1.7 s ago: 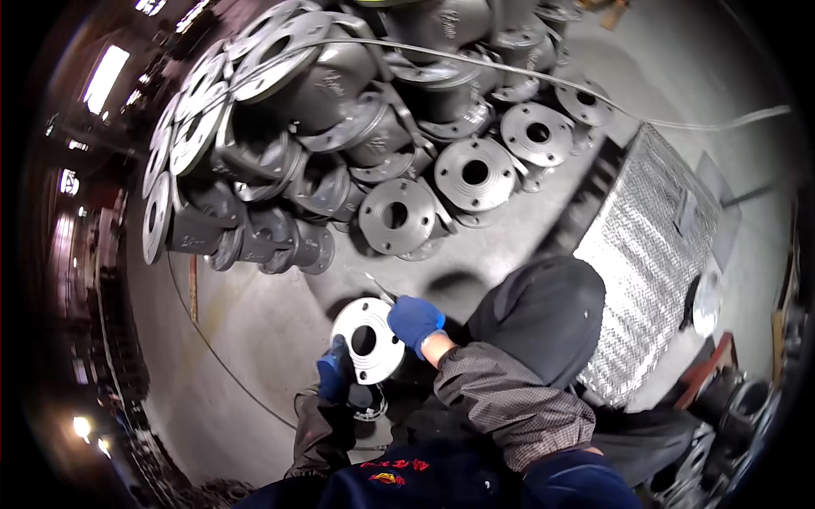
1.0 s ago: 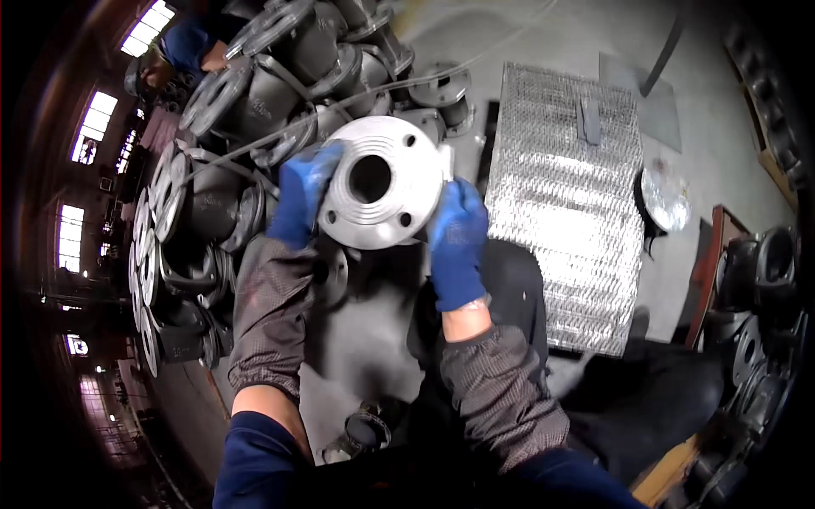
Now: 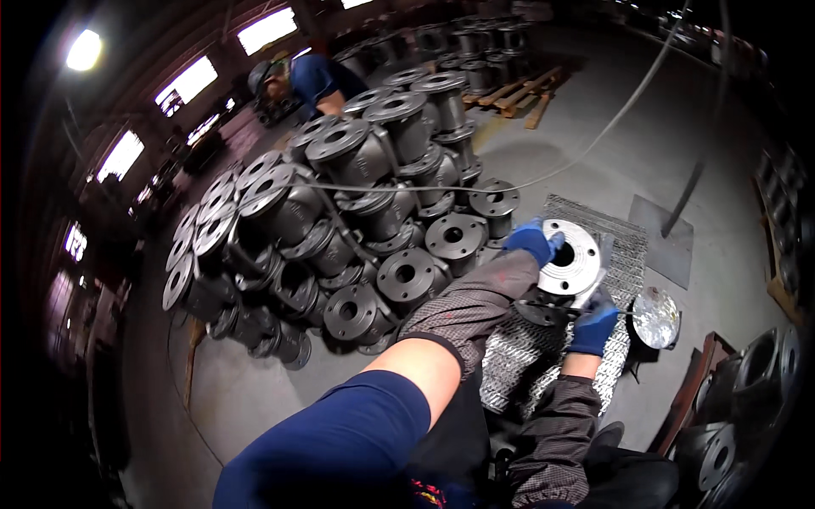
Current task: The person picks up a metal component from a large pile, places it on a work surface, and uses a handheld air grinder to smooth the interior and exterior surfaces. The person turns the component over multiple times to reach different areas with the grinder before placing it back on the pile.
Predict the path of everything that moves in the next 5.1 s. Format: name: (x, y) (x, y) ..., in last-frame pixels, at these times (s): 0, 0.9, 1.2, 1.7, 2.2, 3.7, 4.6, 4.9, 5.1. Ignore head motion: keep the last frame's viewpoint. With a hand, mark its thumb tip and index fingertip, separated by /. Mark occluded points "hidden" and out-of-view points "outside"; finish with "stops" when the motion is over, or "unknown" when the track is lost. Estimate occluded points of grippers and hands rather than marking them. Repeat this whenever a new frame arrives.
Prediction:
gray flanged metal valve body: (558, 270) (550, 312) (550, 312) (574, 335) (574, 374) (531, 342) (479, 328) (490, 325) (498, 334)
thin flat metal file: (620, 313) (662, 354) (654, 365) (664, 365) (643, 383) (598, 346) (556, 324) (563, 329) (569, 339)
left hand: (560, 235)/(538, 219) (505, 274)/(500, 273) (519, 249)/(517, 269) (579, 296)/(565, 285) (591, 349)/(590, 335) (524, 318)/(499, 270) (431, 281)/(445, 281) (445, 281)/(465, 287) (454, 284)/(474, 290)
right hand: (596, 291)/(596, 275) (644, 348)/(637, 339) (652, 337)/(633, 344) (658, 343)/(647, 347) (635, 368)/(631, 357) (586, 332)/(577, 335) (554, 315)/(544, 308) (544, 320)/(544, 322) (552, 334)/(555, 319)

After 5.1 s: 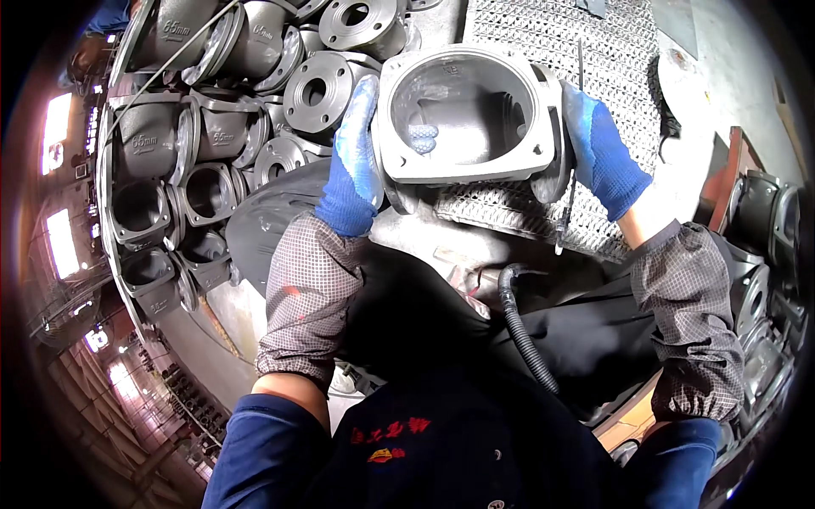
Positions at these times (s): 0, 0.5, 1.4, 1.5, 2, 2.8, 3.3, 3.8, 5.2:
gray flanged metal valve body: (469, 125) (501, 109) (507, 100) (507, 95) (527, 108) (539, 85) (567, 88) (569, 103) (559, 93)
pencil air grinder with ribbed hose: (514, 272) (514, 272) (514, 272) (514, 272) (514, 272) (548, 283) (569, 175) (523, 160) (571, 103)
thin flat metal file: (578, 115) (603, 99) (619, 107) (617, 110) (616, 227) (535, 254) (626, 180) (571, 153) (577, 104)
left hand: (363, 86)/(402, 77) (395, 56)/(420, 37) (437, 65)/(440, 29) (438, 61)/(437, 24) (495, 102)/(516, 63) (520, 97)/(465, 21) (526, 66)/(513, 47) (544, 68)/(539, 52) (524, 72)/(530, 18)
right hand: (551, 109)/(548, 86) (569, 92)/(568, 77) (603, 88)/(589, 89) (602, 86)/(588, 91) (613, 199)/(590, 204) (538, 282)/(535, 276) (576, 203)/(556, 154) (520, 144)/(497, 181) (560, 129)/(554, 101)

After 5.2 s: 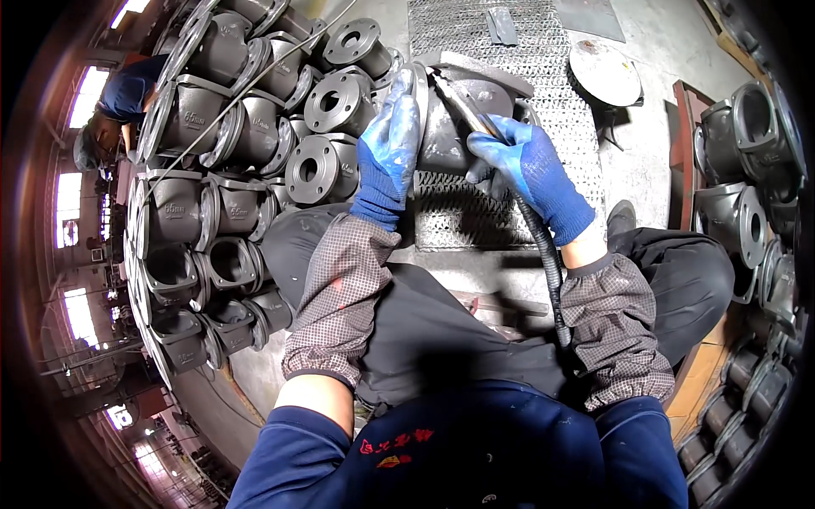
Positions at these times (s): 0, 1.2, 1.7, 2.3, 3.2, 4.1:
gray flanged metal valve body: (466, 117) (431, 111) (434, 116) (459, 113) (458, 133) (449, 136)
pencil air grinder with ribbed hose: (479, 121) (416, 130) (549, 71) (543, 142) (521, 193) (562, 138)
thin flat metal file: (485, 120) (425, 132) (583, 86) (555, 113) (541, 213) (618, 154)
left hand: (425, 110)/(420, 71) (372, 126)/(362, 94) (370, 121)/(364, 91) (420, 127)/(418, 93) (402, 138)/(412, 105) (395, 142)/(398, 113)
right hand: (474, 142)/(472, 125) (414, 146)/(410, 142) (556, 89)/(546, 81) (534, 125)/(517, 123) (513, 217)/(509, 208) (583, 158)/(571, 154)

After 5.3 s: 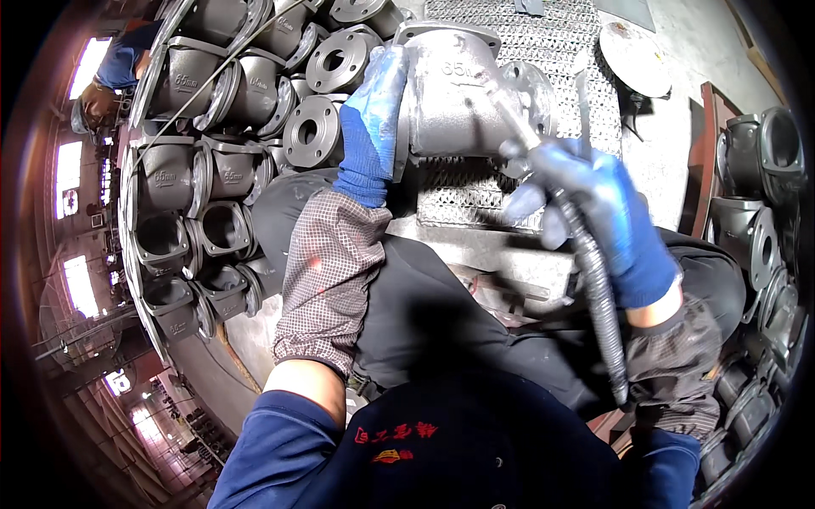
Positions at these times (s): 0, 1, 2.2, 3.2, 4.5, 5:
gray flanged metal valve body: (461, 99) (468, 100) (488, 136) (497, 134) (508, 168) (512, 166)
pencil air grinder with ribbed hose: (526, 135) (504, 170) (592, 112) (448, 197) (467, 219) (466, 215)
thin flat metal file: (586, 127) (551, 167) (618, 92) (501, 209) (521, 233) (514, 230)
left hand: (403, 84)/(397, 52) (407, 76)/(403, 34) (413, 60)/(434, 51) (432, 66)/(439, 45) (463, 139)/(455, 97) (452, 126)/(455, 94)
right hand: (551, 154)/(519, 163) (514, 195)/(492, 182) (586, 97)/(572, 102) (453, 222)/(432, 219) (472, 246)/(444, 245) (468, 246)/(446, 243)

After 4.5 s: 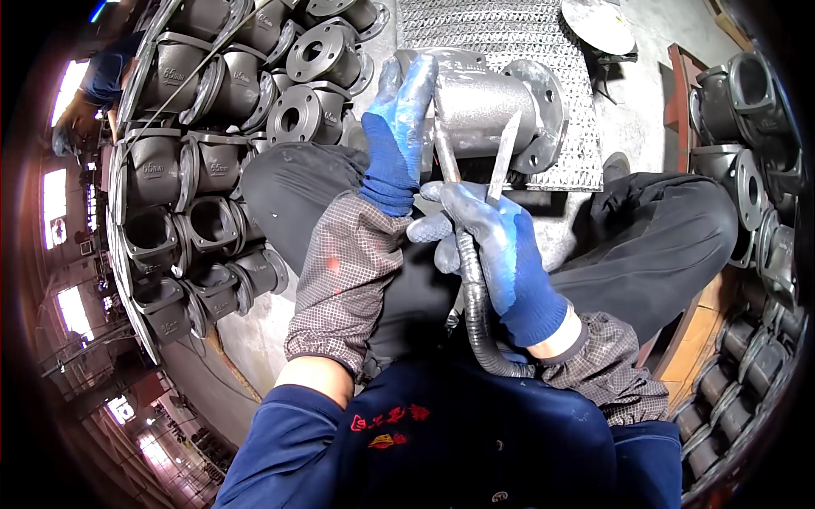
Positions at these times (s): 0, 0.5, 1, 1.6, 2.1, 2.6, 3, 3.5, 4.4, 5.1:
gray flanged metal valve body: (481, 112) (485, 112) (466, 98) (452, 82) (441, 92) (444, 92) (446, 93) (462, 97) (445, 87) (449, 87)
pencil air grinder with ribbed hose: (447, 158) (446, 156) (619, 56) (537, 93) (540, 120) (514, 126) (542, 72) (551, 111) (538, 93) (511, 127)
thin flat metal file: (502, 165) (494, 165) (658, 79) (555, 60) (588, 125) (544, 146) (595, 98) (567, 67) (548, 81) (540, 148)
left hand: (436, 88)/(425, 55) (424, 79)/(425, 53) (381, 39)/(399, 33) (365, 46)/(382, 39) (362, 65)/(378, 58) (363, 64)/(377, 60) (362, 75)/(376, 65) (368, 68)/(382, 62) (381, 46)/(381, 17) (379, 49)/(379, 23)
right hand: (456, 180)/(428, 190) (451, 181)/(430, 190) (611, 83)/(598, 64) (534, 64)/(520, 67) (547, 140)/(533, 121) (516, 149)/(517, 131) (542, 103)/(533, 88) (539, 76)/(531, 73) (535, 70)/(517, 74) (505, 153)/(517, 126)

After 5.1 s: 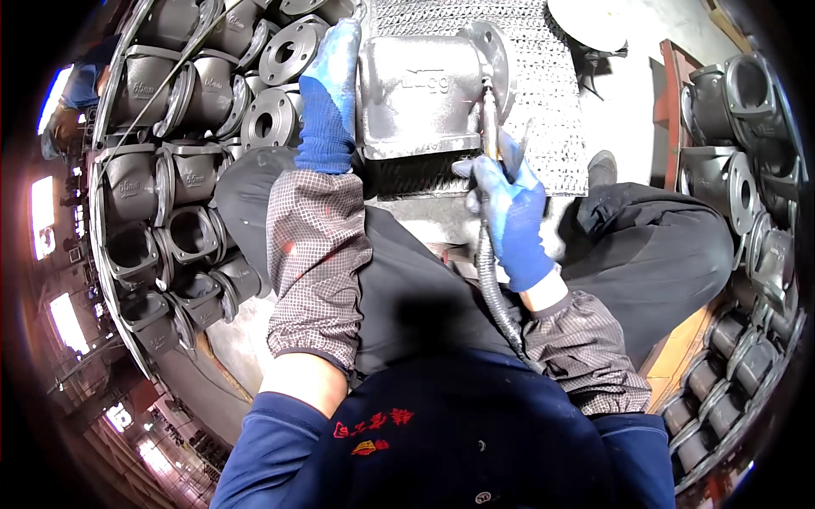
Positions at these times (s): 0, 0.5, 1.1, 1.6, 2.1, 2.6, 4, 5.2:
gray flanged metal valve body: (424, 92) (424, 92) (423, 93) (432, 92) (459, 96) (458, 105) (434, 95) (400, 94)
pencil air grinder with ribbed hose: (490, 134) (485, 135) (498, 137) (532, 107) (554, 94) (550, 117) (499, 141) (501, 147)
thin flat metal file: (521, 155) (505, 157) (528, 147) (551, 71) (552, 47) (569, 78) (548, 143) (543, 146)
right hand: (483, 162)/(497, 132) (474, 165)/(488, 136) (497, 165)/(500, 136) (545, 115)/(537, 108) (579, 80)/(573, 99) (563, 122)/(558, 124) (514, 166)/(508, 140) (516, 169)/(506, 154)

